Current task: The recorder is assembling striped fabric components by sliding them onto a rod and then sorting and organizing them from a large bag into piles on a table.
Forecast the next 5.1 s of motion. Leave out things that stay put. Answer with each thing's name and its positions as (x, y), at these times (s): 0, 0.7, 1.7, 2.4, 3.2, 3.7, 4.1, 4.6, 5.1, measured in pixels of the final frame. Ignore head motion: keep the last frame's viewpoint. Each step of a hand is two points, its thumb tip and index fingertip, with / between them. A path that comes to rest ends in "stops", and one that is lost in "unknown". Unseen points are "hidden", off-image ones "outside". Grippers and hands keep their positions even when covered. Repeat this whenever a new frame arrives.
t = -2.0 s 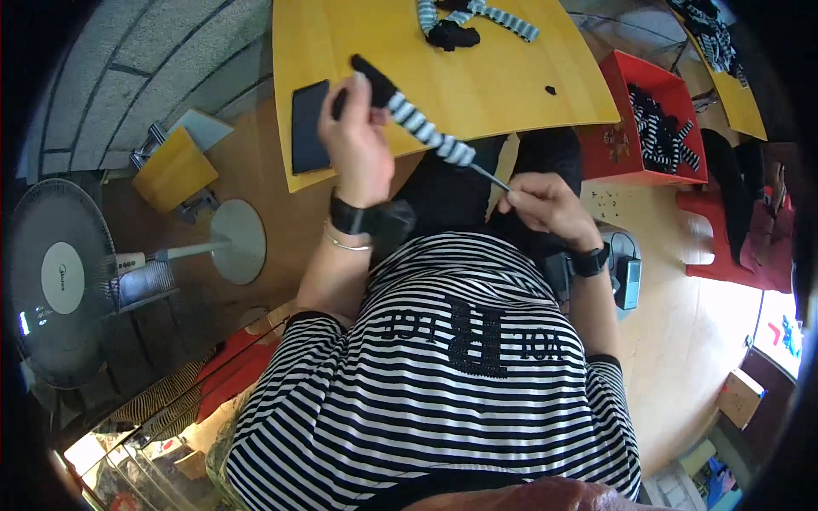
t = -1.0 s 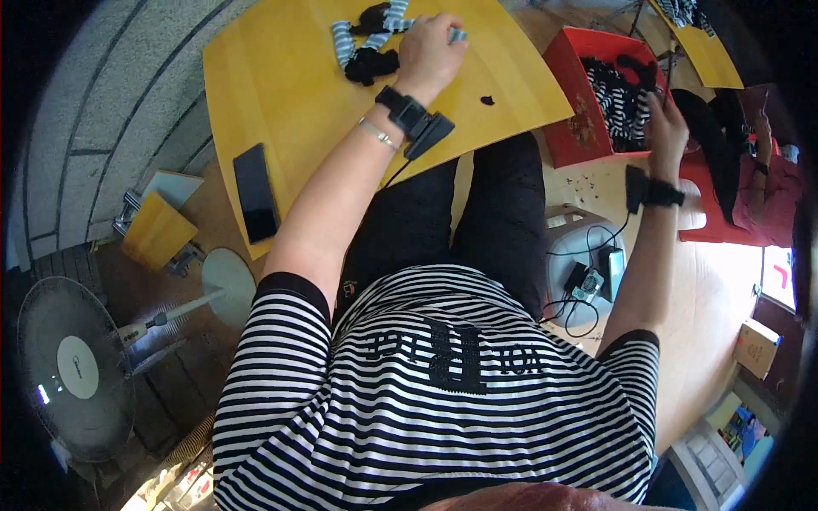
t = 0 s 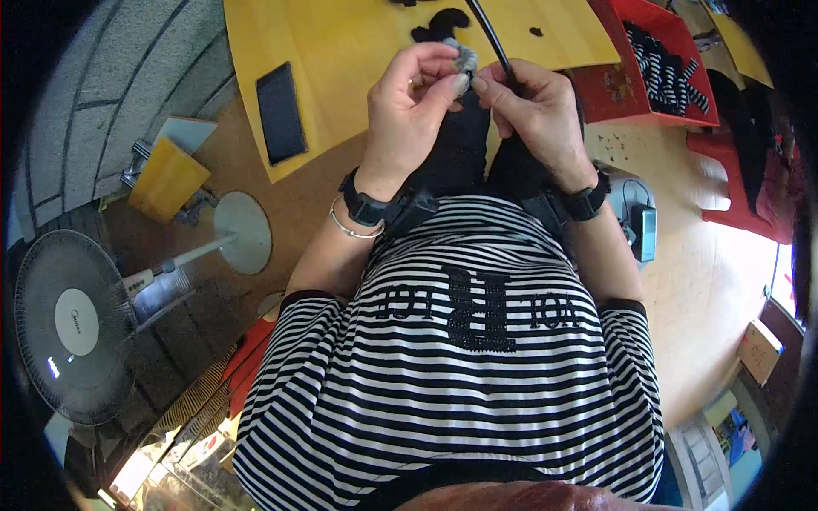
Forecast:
thin black rod: (491, 36) (494, 46) (497, 52) (474, 51) (469, 51) (472, 50) (466, 51) (447, 54) (450, 55)
striped knit leg with black foot: (460, 51) (469, 78) (477, 77) (472, 90) (455, 83) (455, 72) (449, 76) (445, 89) (444, 98)
left hand: (462, 80)/(456, 66) (466, 104)/(464, 98) (481, 95)/(479, 84) (459, 87)/(470, 85) (467, 100)/(459, 96) (463, 97)/(456, 93) (462, 96)/(452, 93) (446, 94)/(441, 90) (451, 102)/(446, 99)
right hand: (479, 85)/(477, 85) (471, 110)/(479, 106) (495, 90)/(496, 87) (490, 86)/(494, 79) (482, 91)/(486, 83) (477, 86)/(483, 79) (475, 86)/(481, 79) (469, 94)/(473, 86) (470, 93)/(472, 91)

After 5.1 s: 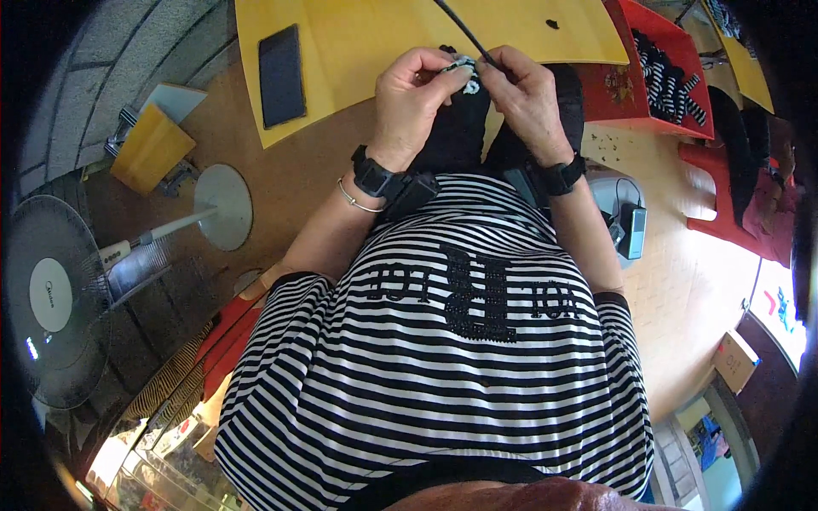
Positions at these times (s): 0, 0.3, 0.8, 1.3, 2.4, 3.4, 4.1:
thin black rod: (465, 31) (465, 30) (462, 34) (479, 31) (490, 24) (462, 59) (435, 60)
striped knit leg with black foot: (464, 66) (463, 61) (470, 58) (469, 77) (468, 71) (375, 37) (384, 24)
left hand: (462, 76)/(458, 73) (468, 73)/(457, 71) (459, 70)/(450, 72) (457, 87)/(447, 81) (451, 76)/(448, 76) (352, 16)/(382, 16) (356, 8)/(395, 8)
right hand: (481, 70)/(482, 68) (478, 68)/(483, 66) (474, 74)/(477, 70) (478, 67)/(479, 64) (485, 63)/(480, 61) (501, 100)/(492, 90) (478, 104)/(469, 94)

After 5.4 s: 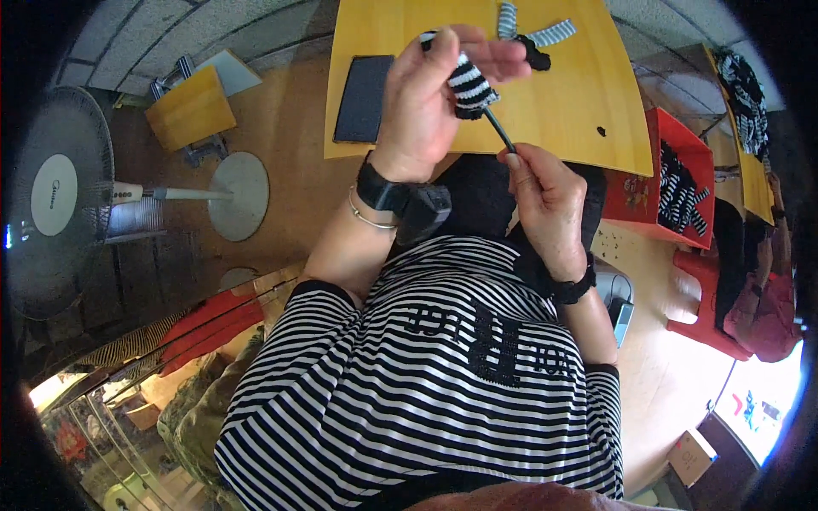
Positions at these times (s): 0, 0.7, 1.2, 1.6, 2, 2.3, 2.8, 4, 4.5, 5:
thin black rod: (493, 123) (501, 137) (506, 147) (503, 132) (491, 131) (498, 128) (492, 137) hidden hidden (540, 172)
striped knit leg with black foot: (465, 82) (454, 59) (454, 61) (457, 59) (417, 47) (425, 45) (427, 64) (458, 79) (483, 98) (470, 89)
left hand: (443, 33)/(481, 51) (481, 75)/(507, 88) (476, 73)/(502, 94) (434, 38)/(489, 38) (387, 28)/(424, 27) (398, 31)/(438, 30) (391, 37)/(440, 47) (414, 31)/(449, 28) (470, 63)/(491, 64) (422, 41)/(444, 39)
right hand: (513, 160)/(511, 156) (505, 139)/(503, 131) (506, 164)/(503, 162) (513, 155)/(504, 154) (524, 199)/(518, 201) (527, 191)/(523, 192) (523, 193)/(529, 201) (513, 167)/(517, 177) (523, 172)/(525, 183) (537, 183)/(535, 187)

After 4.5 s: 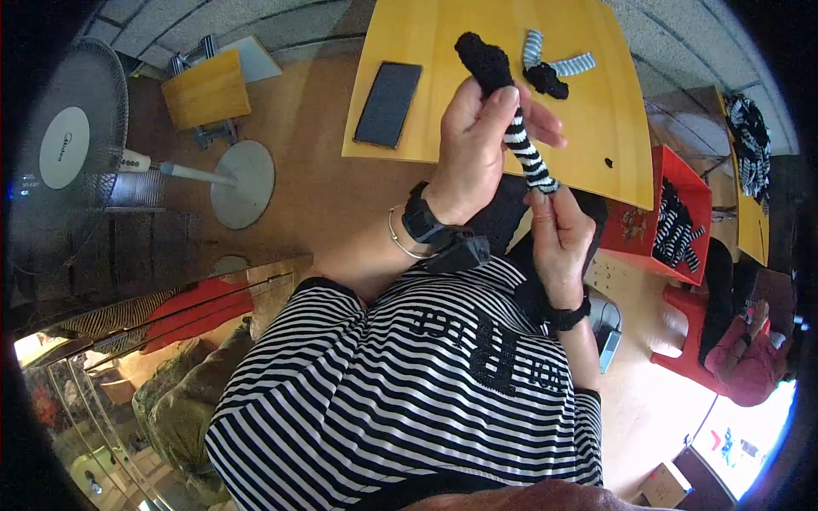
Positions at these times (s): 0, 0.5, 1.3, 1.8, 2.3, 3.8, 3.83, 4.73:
striped knit leg with black foot: (510, 119) (502, 109) (521, 129) (527, 145) (505, 118) (522, 112) (521, 114) (527, 118)
left hand: (506, 85)/(524, 89) (466, 57)/(484, 59) (527, 100)/(532, 98) (530, 123)/(534, 121) (457, 64)/(489, 69) (493, 76)/(503, 75) (492, 74)/(500, 71) (494, 69)/(498, 79)
right hand: (536, 193)/(537, 204) (548, 205)/(544, 209) (544, 193)/(544, 201) (558, 196)/(565, 207) (544, 205)/(541, 214) (540, 196)/(530, 209) (541, 197)/(532, 209) (550, 200)/(537, 214)

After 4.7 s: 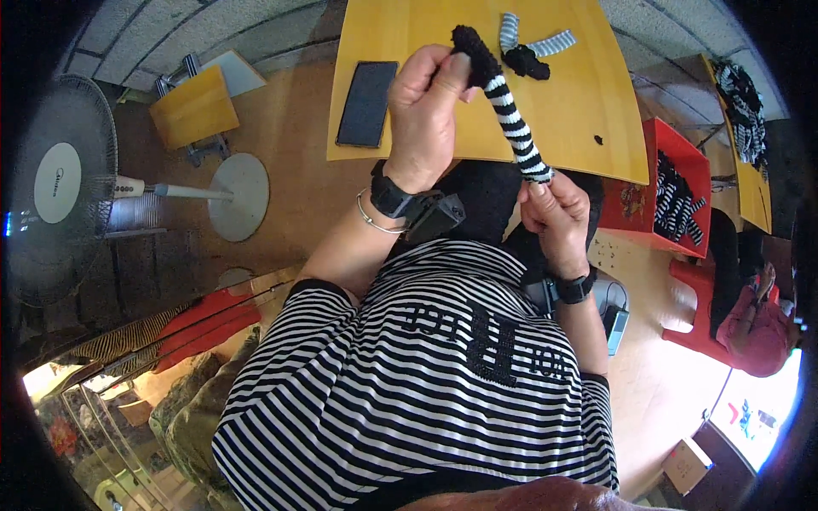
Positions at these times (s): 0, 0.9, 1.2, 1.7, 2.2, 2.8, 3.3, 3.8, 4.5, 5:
thin black rod: hidden hidden (521, 176) (629, 142) (631, 143) (724, 212) (644, 175) (631, 149) (573, 156) (558, 149)
striped knit leg with black foot: (502, 102) (516, 96) (472, 84) (541, 135) (578, 176) (694, 210) hidden hidden hidden hidden
striped knit leg with black foot: (510, 37) (510, 37) (510, 37) (510, 37) (510, 37) (511, 86) (510, 94) (540, 133) (526, 192) (533, 180)
striped knit leg with black foot: (548, 47) (548, 47) (548, 47) (548, 47) (548, 47) (531, 130) (559, 149) stops
left hand: (460, 56)/(466, 65) (476, 65)/(481, 62) (438, 48)/(441, 38) (524, 119)/(530, 118) (529, 102)/(527, 92) (500, 72)/(495, 69) (525, 108)/(527, 103) (538, 129)/(547, 123) (535, 191)/(532, 183) (527, 187)/(530, 181)
right hand: (536, 183)/(525, 199) (543, 177)/(529, 197) (540, 200)/(534, 221) (591, 192)/(589, 160) (591, 187)/(588, 189) (698, 216)/(687, 210) (615, 205)/(600, 210) (589, 180)/(582, 165) (541, 199)/(535, 191) (541, 197)/(549, 191)

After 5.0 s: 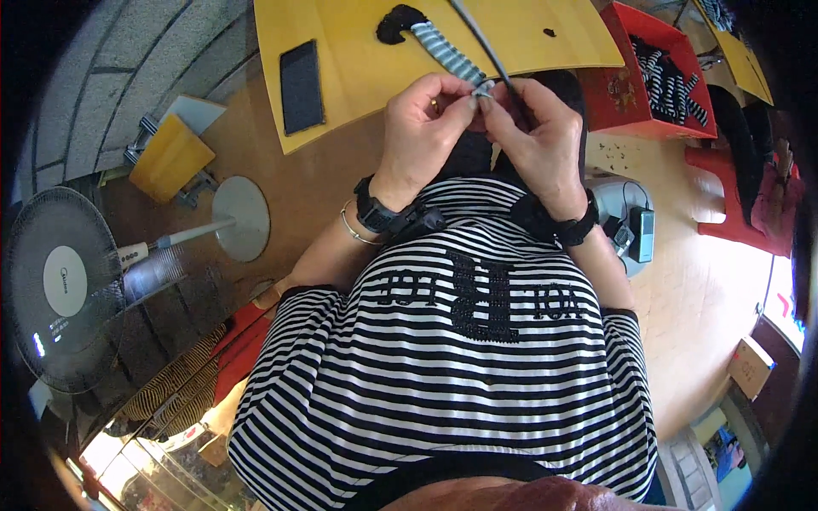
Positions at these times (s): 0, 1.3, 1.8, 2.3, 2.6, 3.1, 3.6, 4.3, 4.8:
thin black rod: (487, 49) (497, 36) (505, 36) (514, 37) (513, 34) (507, 36) (499, 37) (506, 35) (499, 37)
striped knit leg with black foot: (482, 92) (483, 85) (487, 86) (490, 82) (489, 75) (493, 89) (487, 78) (505, 67) (498, 98)
left hand: (470, 99)/(473, 93) (465, 81)/(475, 72) (475, 101)/(461, 93) (486, 96)/(472, 89) (483, 86)/(470, 79) (483, 95)/(468, 88) (475, 86)/(461, 80) (483, 87)/(473, 78) (483, 101)/(470, 96)
right hand: (490, 104)/(498, 95) (502, 87)/(513, 78) (499, 84)/(508, 79) (502, 82)/(507, 79) (502, 82)/(503, 80) (501, 82)/(504, 79) (492, 91)/(501, 85) (498, 86)/(507, 79) (501, 83)/(505, 77)

